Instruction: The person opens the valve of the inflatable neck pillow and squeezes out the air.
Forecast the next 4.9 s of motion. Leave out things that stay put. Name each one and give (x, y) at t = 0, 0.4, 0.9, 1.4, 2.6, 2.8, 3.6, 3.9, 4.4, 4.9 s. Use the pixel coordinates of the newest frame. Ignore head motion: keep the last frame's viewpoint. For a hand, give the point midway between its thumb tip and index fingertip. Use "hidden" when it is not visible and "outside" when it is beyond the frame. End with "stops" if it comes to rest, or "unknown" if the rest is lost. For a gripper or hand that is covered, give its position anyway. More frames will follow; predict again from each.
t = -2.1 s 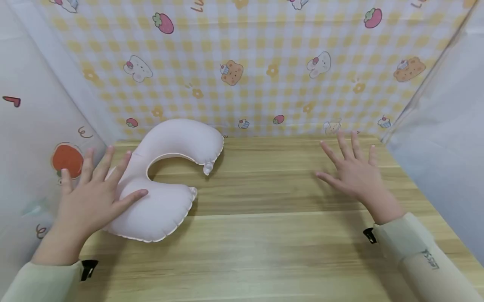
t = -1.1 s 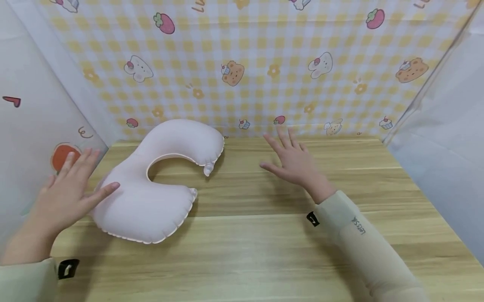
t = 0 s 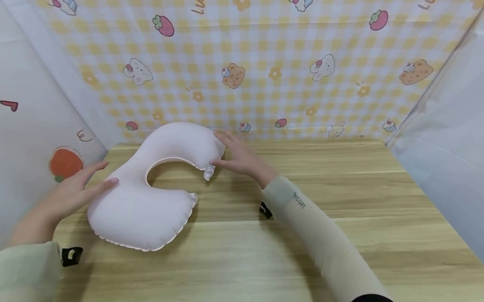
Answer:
pale pink inflatable neck pillow: (139, 170) (139, 170) (139, 170) (141, 170) (148, 172) (151, 172) (173, 175) (180, 175) (192, 175) (204, 177)
left hand: (106, 170) (109, 175) (113, 177) (115, 179) (125, 181) (128, 182) (150, 184) (156, 184) (168, 187) (180, 189)
right hand: (209, 147) (205, 148) (204, 148) (206, 150) (215, 154) (218, 154) (242, 161) (251, 164) (268, 172) (285, 181)

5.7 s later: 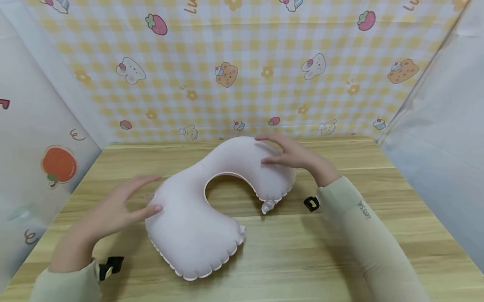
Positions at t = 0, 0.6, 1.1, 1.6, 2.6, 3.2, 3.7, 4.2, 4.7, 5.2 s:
pale pink inflatable neck pillow: (203, 173) (204, 172) (214, 165) (230, 160) (249, 165) (250, 166) (252, 168) stops
left hand: (157, 192) (150, 217) (159, 204) (169, 192) (181, 185) (181, 184) (183, 184) (184, 184) (187, 188) (187, 188)
right hand: (257, 151) (258, 151) (268, 152) (284, 157) (309, 177) (310, 180) (314, 182) (301, 154) (247, 143) (214, 156)

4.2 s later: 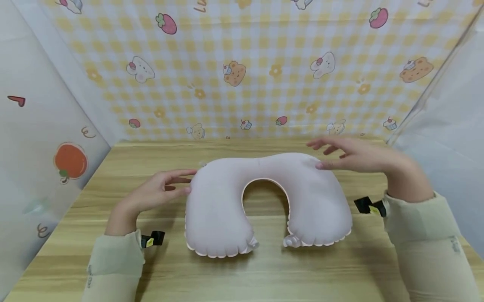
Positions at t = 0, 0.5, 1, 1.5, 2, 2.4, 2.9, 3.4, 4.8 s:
left hand: (191, 182) (194, 186) (195, 186) (192, 178) (192, 164) (199, 162) (199, 165) (198, 167) (200, 174)
right hand: (309, 154) (254, 142) (222, 155) (215, 167) (214, 168) (214, 168) (214, 168) (214, 169) (213, 174)

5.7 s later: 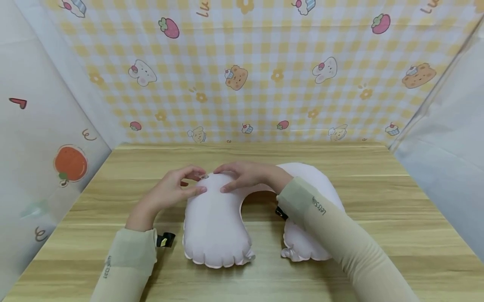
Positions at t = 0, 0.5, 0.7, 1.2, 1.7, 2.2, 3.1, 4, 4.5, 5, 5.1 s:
left hand: (202, 182) (203, 184) (203, 184) (202, 183) (191, 194) (202, 197) stops
right hand: (213, 182) (214, 184) (214, 184) (214, 183) (213, 184) (211, 192) unknown

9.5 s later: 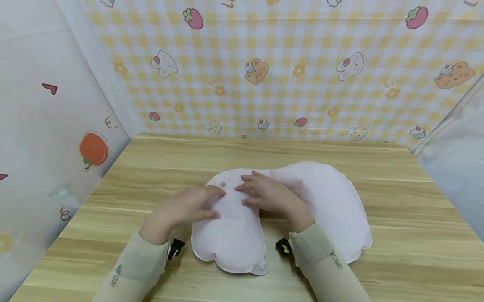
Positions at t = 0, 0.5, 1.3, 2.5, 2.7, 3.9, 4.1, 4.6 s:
left hand: (218, 206) (218, 207) (219, 210) (219, 213) (219, 213) (219, 223) stops
right hand: (237, 198) (237, 201) (238, 202) (239, 205) (240, 206) (241, 189) (239, 189) (238, 195)

